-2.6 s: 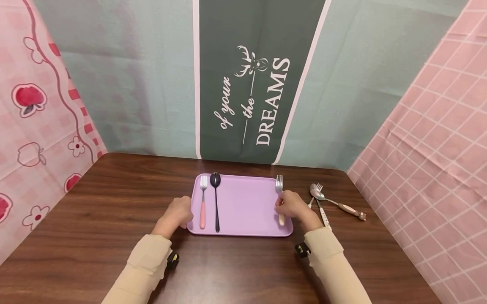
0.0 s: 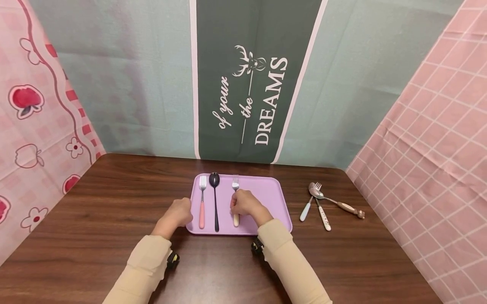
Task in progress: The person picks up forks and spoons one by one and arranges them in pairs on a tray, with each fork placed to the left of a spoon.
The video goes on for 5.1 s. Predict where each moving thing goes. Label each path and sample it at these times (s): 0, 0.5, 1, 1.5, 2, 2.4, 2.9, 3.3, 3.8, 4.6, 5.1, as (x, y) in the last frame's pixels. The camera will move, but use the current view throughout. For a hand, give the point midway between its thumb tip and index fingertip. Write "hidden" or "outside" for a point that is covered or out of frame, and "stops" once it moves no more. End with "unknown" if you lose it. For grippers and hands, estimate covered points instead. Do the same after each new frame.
right hand: (236, 213) (236, 213) (237, 210) (241, 210) (249, 205) (265, 205) (287, 208) (302, 209) (324, 210) (350, 209) (356, 211)

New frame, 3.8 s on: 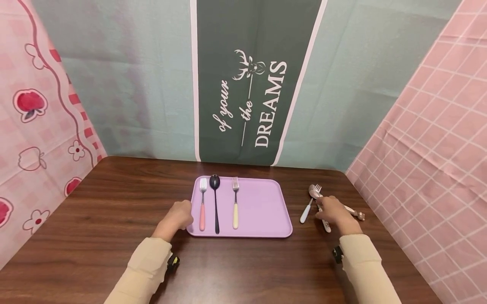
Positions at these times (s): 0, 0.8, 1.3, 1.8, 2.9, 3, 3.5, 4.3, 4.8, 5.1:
spoon with brown bear handle: (340, 205) (338, 205) (337, 205) (337, 205) (328, 197) (327, 196) (326, 195) (308, 201) (303, 200) (298, 200)
right hand: (324, 212) (350, 211) (357, 213) (359, 214) (343, 209) (343, 209) (341, 209) (320, 215) (314, 212) (308, 211)

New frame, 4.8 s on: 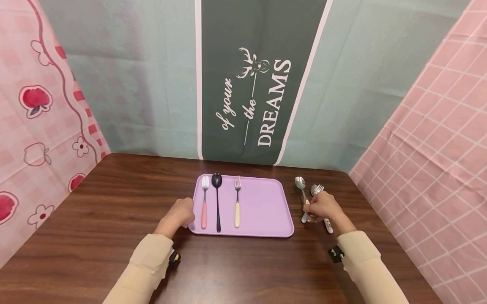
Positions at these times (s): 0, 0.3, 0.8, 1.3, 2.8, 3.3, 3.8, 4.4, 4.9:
spoon with brown bear handle: (306, 200) (300, 199) (291, 201) (276, 202) (253, 204) stops
right hand: (316, 212) (310, 211) (300, 212) (285, 214) (262, 213) (257, 211) stops

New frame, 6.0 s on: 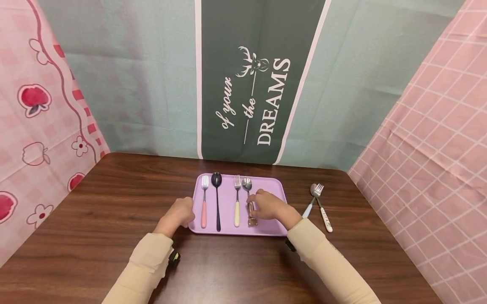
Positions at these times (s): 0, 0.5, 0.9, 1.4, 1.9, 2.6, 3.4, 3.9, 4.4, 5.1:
right hand: (254, 212) (266, 211) (278, 210) (293, 210) (302, 209) (308, 213) (311, 215) (314, 216) (315, 213) (307, 216)

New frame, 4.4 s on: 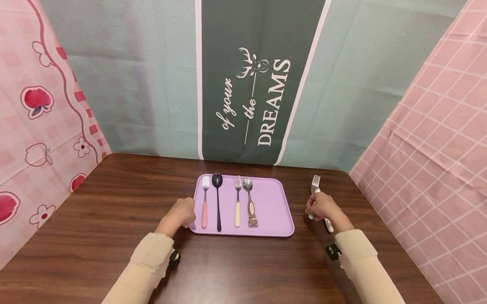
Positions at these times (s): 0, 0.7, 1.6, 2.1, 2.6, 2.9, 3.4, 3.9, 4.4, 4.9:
fork with light blue handle: (314, 198) (305, 200) (285, 198) (275, 200) (269, 202) stops
right hand: (315, 213) (307, 216) (289, 216) (281, 217) (275, 220) stops

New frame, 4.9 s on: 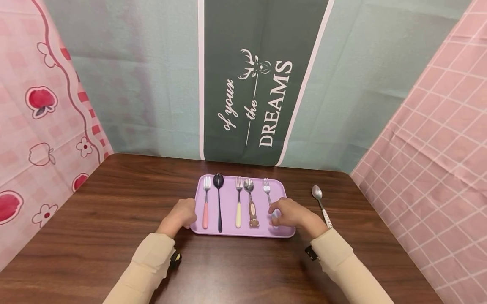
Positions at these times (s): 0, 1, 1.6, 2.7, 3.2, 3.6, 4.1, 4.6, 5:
right hand: (276, 221) (292, 221) (305, 219) (327, 220) (331, 220) (330, 219) (331, 216) (329, 213) (327, 211)

